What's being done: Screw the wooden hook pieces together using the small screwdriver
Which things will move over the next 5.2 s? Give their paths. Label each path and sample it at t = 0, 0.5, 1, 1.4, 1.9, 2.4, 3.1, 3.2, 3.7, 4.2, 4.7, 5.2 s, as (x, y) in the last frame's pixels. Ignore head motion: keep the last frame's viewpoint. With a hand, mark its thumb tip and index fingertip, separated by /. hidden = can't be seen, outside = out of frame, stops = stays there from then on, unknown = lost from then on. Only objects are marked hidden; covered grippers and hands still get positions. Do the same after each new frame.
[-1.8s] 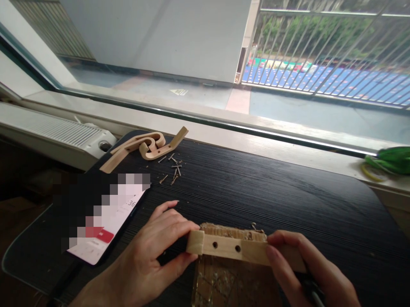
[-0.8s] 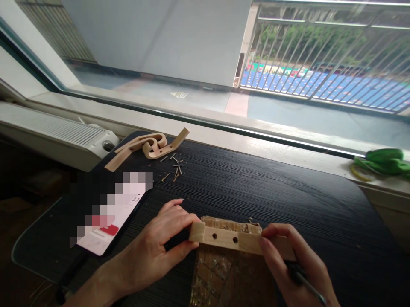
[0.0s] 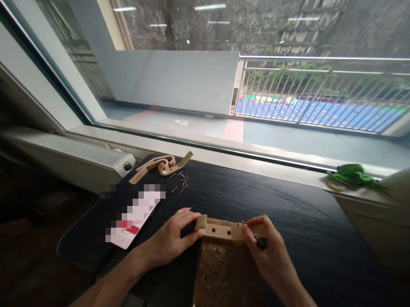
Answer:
small black-handled screwdriver: (261, 242) (258, 236) (257, 236) (256, 235) (257, 236) (258, 237) (260, 240) (273, 245) (254, 244) (236, 232) (231, 230) (226, 229)
left hand: (201, 233)/(204, 219) (169, 185)/(171, 188) (177, 189)/(178, 189) (217, 223)/(218, 230) (215, 229)/(215, 238) (216, 232)/(219, 236) (214, 230)/(219, 234) (214, 231)/(219, 235) (214, 230)/(218, 234) (214, 231)/(220, 230) (214, 229)/(220, 229) (214, 230)/(217, 234)
right hand: (245, 227)/(249, 229) (245, 228)/(248, 228) (246, 228)/(248, 226) (246, 228)/(248, 227) (247, 229)/(249, 227) (247, 229)/(249, 228) (247, 234)/(253, 216) (258, 240)/(263, 217) (261, 247)/(247, 248) (245, 235)/(233, 236) (242, 233)/(238, 242) (238, 230)/(233, 239)

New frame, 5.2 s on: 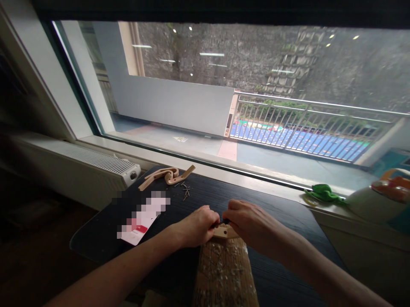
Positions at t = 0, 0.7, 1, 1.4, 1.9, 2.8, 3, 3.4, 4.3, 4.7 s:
small black-handled screwdriver: (225, 221) (218, 218) (216, 216) stops
right hand: (234, 221)/(230, 229) (225, 215)/(222, 225) (223, 213)/(220, 222) (221, 215)/(219, 218) (225, 211)/(223, 217) (225, 213)/(219, 211) (224, 211)/(221, 216) (224, 213)/(219, 215) stops

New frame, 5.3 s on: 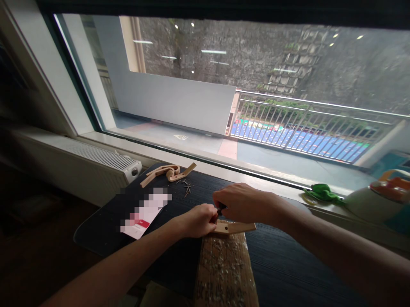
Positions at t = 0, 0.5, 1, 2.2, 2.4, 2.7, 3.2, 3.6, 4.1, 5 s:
left hand: (214, 225)/(214, 229) (214, 226)/(214, 229) (214, 224)/(215, 229) (214, 225)/(215, 231) (213, 226)/(215, 230) (212, 231)/(213, 233) (213, 227)/(214, 232) (213, 227)/(214, 232) (214, 226)/(214, 229) (207, 231)/(210, 224)

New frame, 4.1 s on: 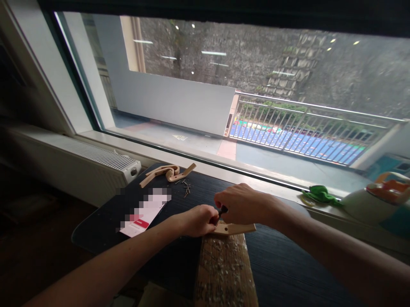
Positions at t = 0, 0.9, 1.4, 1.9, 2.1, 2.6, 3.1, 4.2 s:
left hand: (214, 227)/(214, 230) (207, 231)/(210, 224) (207, 230)/(210, 224) (207, 229)/(210, 223) (207, 229)/(210, 223) (211, 231)/(212, 220) (214, 225)/(213, 226) (214, 225)/(215, 229)

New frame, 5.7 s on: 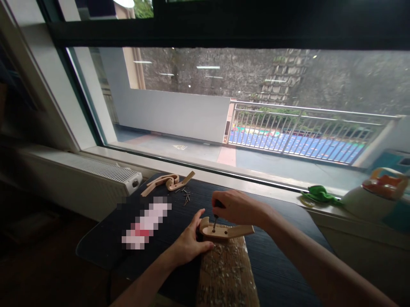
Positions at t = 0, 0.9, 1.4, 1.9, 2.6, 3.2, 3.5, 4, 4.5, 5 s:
wooden hook with two holes: (227, 233) (235, 218) stops
small black-handled screwdriver: (217, 211) (230, 198) stops
small metal screw: (213, 229) (225, 214) hidden hidden hidden hidden hidden hidden hidden hidden
left hand: (213, 245)/(204, 208) (221, 220)/(227, 212) (224, 218)/(224, 216) stops
right hand: (217, 210)/(217, 210) (231, 197)/(230, 198) (230, 197)/(226, 193) (230, 195)/(224, 191) (228, 194)/(222, 188) (229, 193)/(225, 190) (229, 194)/(223, 189) stops

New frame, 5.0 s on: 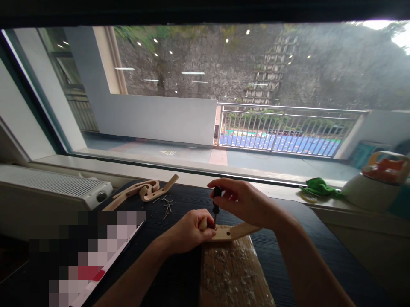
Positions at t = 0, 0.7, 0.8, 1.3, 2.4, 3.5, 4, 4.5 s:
left hand: (215, 233)/(214, 233) (215, 233)/(214, 233) (215, 233)/(215, 233) (214, 234)/(215, 232) (212, 240)/(215, 219) (214, 232)/(217, 229) stops

